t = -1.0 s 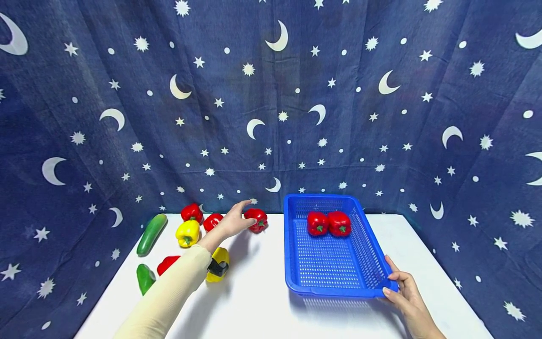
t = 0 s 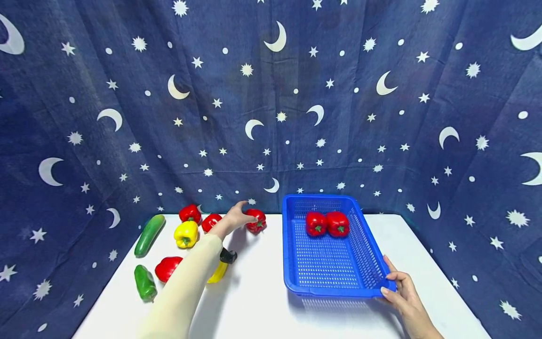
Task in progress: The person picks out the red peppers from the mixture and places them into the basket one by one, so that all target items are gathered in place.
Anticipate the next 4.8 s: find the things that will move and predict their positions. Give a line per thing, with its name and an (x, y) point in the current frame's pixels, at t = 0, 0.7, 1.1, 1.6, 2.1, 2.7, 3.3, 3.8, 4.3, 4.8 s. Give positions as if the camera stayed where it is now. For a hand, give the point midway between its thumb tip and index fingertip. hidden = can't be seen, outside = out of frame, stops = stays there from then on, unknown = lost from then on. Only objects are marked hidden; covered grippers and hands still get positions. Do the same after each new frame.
left hand: (252, 211) (253, 214) (254, 215) (255, 216) (255, 219) (255, 227) (255, 232) (255, 232) (256, 232) (255, 219)

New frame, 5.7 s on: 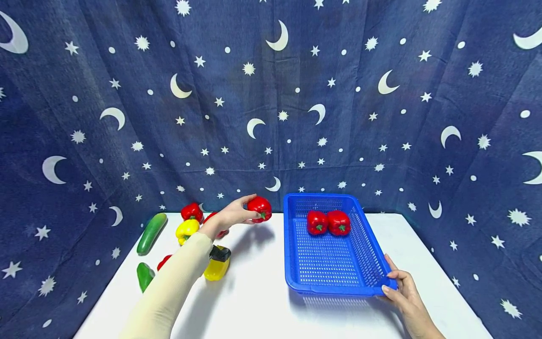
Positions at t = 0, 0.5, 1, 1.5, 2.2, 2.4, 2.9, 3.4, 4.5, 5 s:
red bell pepper: (259, 209) (273, 206) (302, 220) (325, 227) (353, 231) (358, 233) (352, 237) (351, 242) (351, 250) (349, 249)
left hand: (260, 206) (276, 204) (305, 217) (328, 225) (357, 229) (361, 232) (356, 235) (354, 241) (352, 247) (350, 246)

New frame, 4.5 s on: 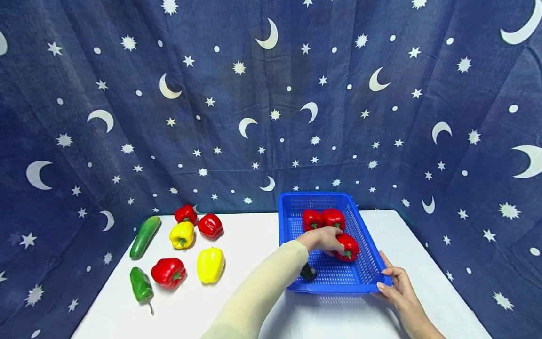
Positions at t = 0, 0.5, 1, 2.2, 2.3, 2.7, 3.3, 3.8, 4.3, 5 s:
left hand: (347, 245) (345, 244) (343, 242) (340, 231) (341, 229) (337, 220) (309, 213) (278, 211) (240, 221) (193, 243)

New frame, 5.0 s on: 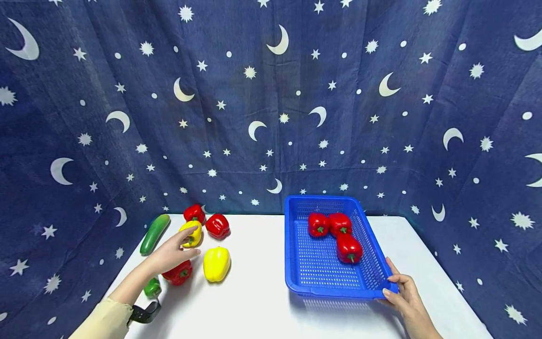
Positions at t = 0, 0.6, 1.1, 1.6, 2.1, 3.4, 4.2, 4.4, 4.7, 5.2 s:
left hand: (200, 241) (184, 258) (181, 262) stops

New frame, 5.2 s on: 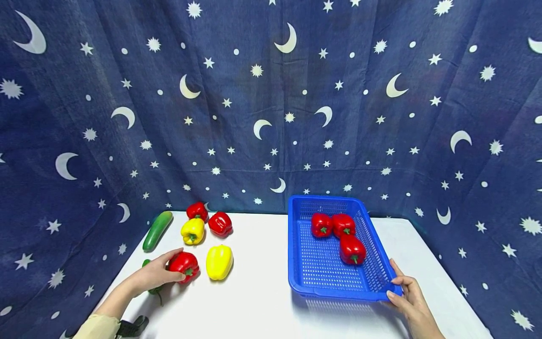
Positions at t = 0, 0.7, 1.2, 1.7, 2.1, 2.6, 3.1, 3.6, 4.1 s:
red bell pepper: (183, 266) (183, 267) (183, 267) (184, 265) (186, 248) (212, 236) (237, 228) (261, 224) (283, 224)
left hand: (184, 264) (184, 264) (183, 264) (184, 263) (185, 246) (210, 235) (237, 226) (261, 222) (283, 221)

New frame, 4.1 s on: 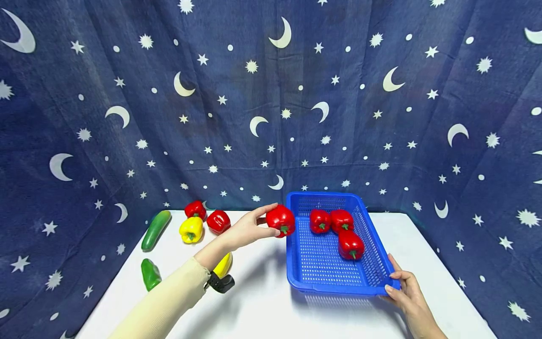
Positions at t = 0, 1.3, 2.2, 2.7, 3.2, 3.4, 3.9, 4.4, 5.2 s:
red bell pepper: (280, 221) (323, 225) (326, 240) (327, 241) (327, 242) (331, 240) (328, 242) (327, 243) (327, 246)
left hand: (281, 218) (325, 223) (329, 239) (330, 240) (332, 240) (334, 237) (330, 240) stops

